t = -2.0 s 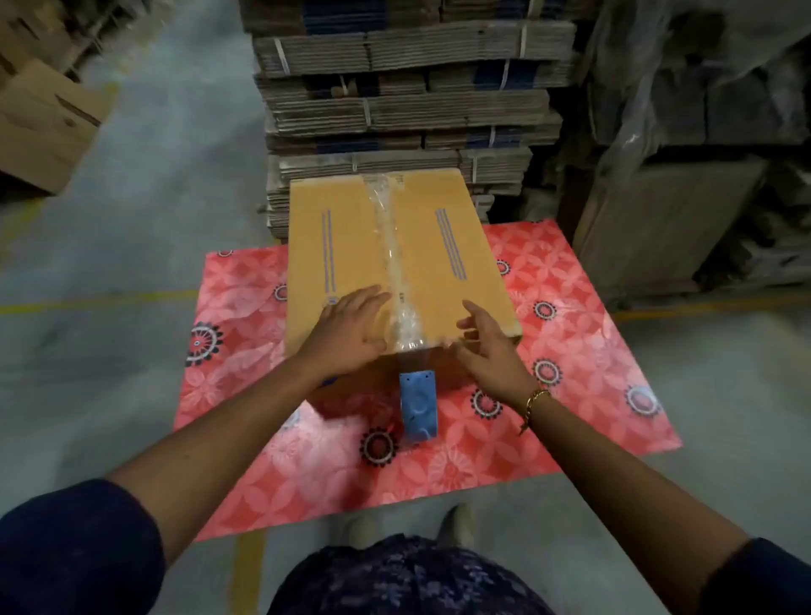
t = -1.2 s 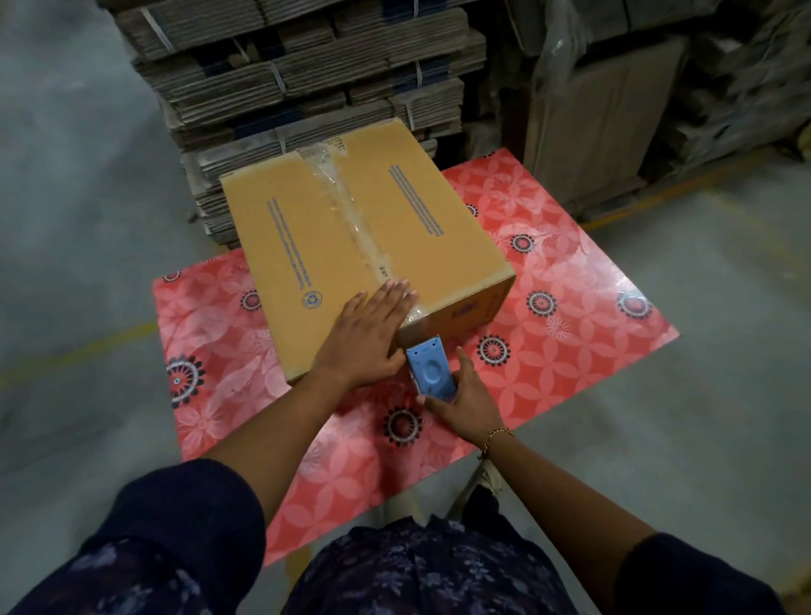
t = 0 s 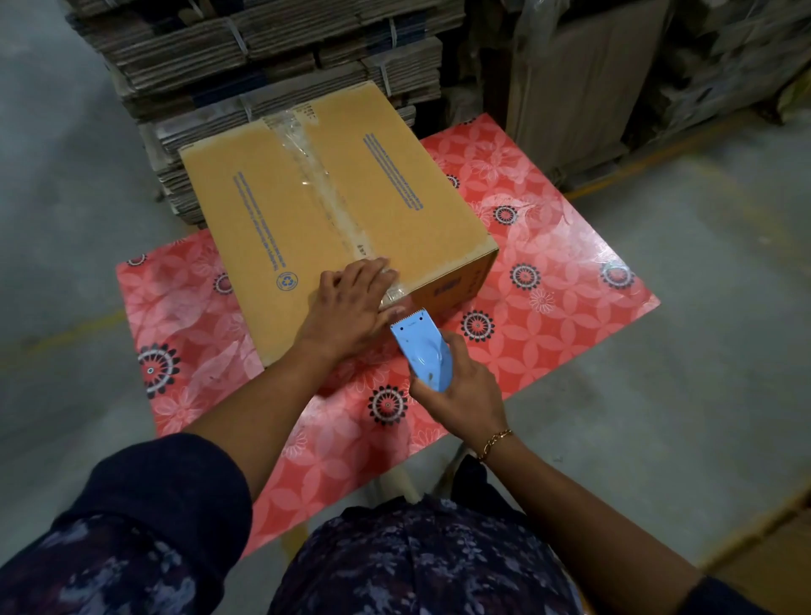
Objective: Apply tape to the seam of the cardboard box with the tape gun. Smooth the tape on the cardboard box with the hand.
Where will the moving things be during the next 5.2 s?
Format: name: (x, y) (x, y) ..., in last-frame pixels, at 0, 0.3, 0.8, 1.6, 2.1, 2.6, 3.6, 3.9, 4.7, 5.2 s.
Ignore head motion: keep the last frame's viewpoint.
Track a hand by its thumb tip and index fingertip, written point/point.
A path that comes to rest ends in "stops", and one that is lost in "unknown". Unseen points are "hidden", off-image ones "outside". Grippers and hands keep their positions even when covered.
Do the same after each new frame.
blue tape gun with tape roll: (423, 351) (429, 357) (430, 355) (431, 366) (431, 367) (441, 362) stops
left hand: (397, 308)/(386, 273) (390, 307)/(386, 273) (395, 307)/(386, 274) (390, 308)/(386, 275) (392, 307)/(387, 274) (394, 307)/(389, 274) (393, 325)/(404, 309) (388, 326)/(405, 319) (393, 326)/(374, 321) (393, 306)/(377, 260)
right hand: (413, 379)/(436, 337) (420, 388)/(442, 343) (416, 372)/(441, 345) (448, 394)/(431, 343) (454, 390)/(419, 360) (411, 318)/(414, 325) (413, 324)/(416, 326) (409, 321)/(415, 324) (430, 304)/(439, 311) (406, 301)/(396, 249)

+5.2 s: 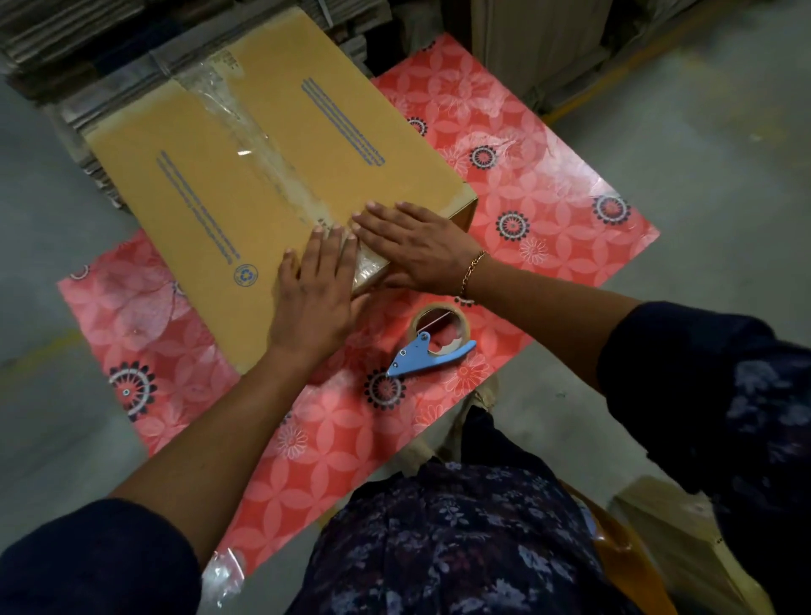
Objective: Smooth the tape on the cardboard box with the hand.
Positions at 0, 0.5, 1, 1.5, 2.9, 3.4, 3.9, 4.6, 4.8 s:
brown cardboard box: (279, 184) (279, 184) (279, 184) (279, 184) (279, 184) (279, 184) (292, 187) (230, 221) (184, 247)
left hand: (371, 290)/(345, 238) (371, 279)/(345, 240) (356, 304)/(344, 244) (372, 283)/(346, 242) (367, 294)/(345, 243) (354, 312)/(341, 245) (279, 301)/(222, 294) (166, 340)/(159, 351) (118, 374)/(108, 387)
right hand: (385, 281)/(364, 223) (398, 277)/(363, 223) (378, 272)/(362, 223) (386, 271)/(366, 224) (399, 281)/(362, 226) (403, 271)/(361, 228) (421, 196)/(428, 148) (353, 197)/(370, 189) (309, 221)/(330, 209)

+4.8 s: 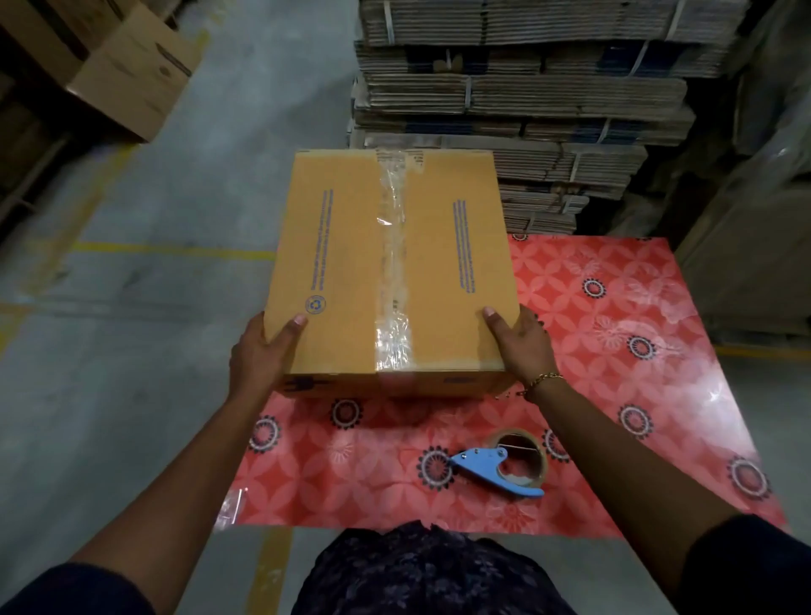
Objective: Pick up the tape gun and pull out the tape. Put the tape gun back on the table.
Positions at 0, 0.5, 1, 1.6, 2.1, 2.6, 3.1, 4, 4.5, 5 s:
brown cardboard box: (393, 268) (379, 284) stops
blue tape gun with tape roll: (503, 463) (503, 463) (500, 459) (541, 357) (572, 232) (611, 233) (580, 237) (495, 309) stops
left hand: (298, 316)/(280, 316) (369, 347)/(356, 317) (486, 444)/(483, 437) (539, 346)/(585, 396) (561, 234)/(621, 238) (600, 244)/(642, 243) (566, 233)/(596, 242) (476, 310)/(480, 302) (473, 380)/(484, 362) (497, 393)/(499, 392)
right hand: (487, 308)/(501, 307) (526, 366)/(526, 379) (515, 464)/(528, 490) (573, 322)/(554, 298) (635, 339)/(610, 361) (640, 335)/(626, 352) (617, 344)/(622, 356) (521, 401)/(522, 408) (515, 402)/(512, 407) (545, 382)/(517, 400)

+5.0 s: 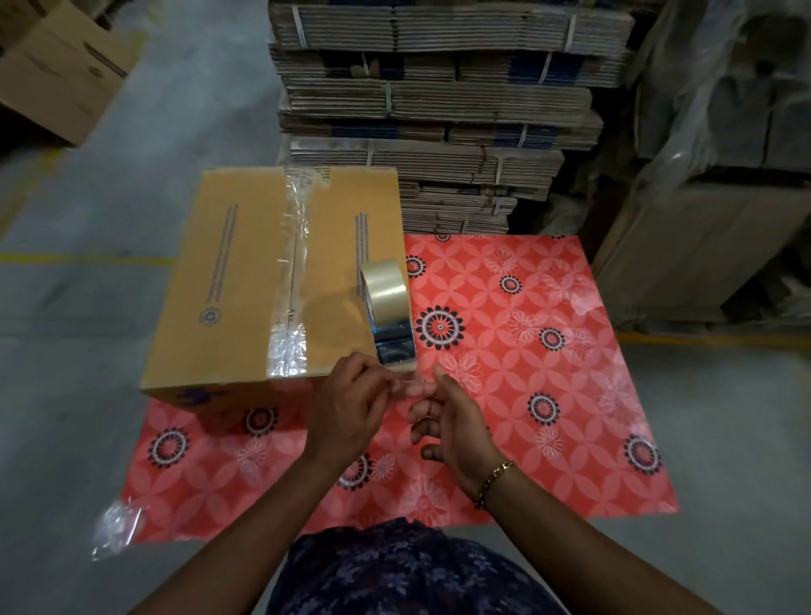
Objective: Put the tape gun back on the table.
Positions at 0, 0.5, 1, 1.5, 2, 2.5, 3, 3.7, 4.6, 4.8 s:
blue tape gun with tape roll: (388, 311) (388, 311) (388, 311) (388, 311) (388, 311) (388, 311) (388, 311) (388, 311) (504, 304) (548, 315)
left hand: (387, 387)/(391, 386) (391, 391)/(388, 388) (391, 389)/(390, 386) (399, 376)/(388, 386) (399, 381)/(387, 385) (400, 375)/(378, 374) (395, 379)/(399, 381) (366, 349)/(373, 346) (420, 307)/(410, 292) (424, 319)/(402, 283)
right hand: (428, 373)/(406, 393) (415, 390)/(415, 383) (416, 379)/(421, 378) (420, 373)/(421, 376) (415, 373)/(423, 364) (404, 372)/(412, 382) (416, 380)/(414, 388) (432, 341)/(427, 333) (484, 337)/(495, 327) (527, 336)/(531, 326)

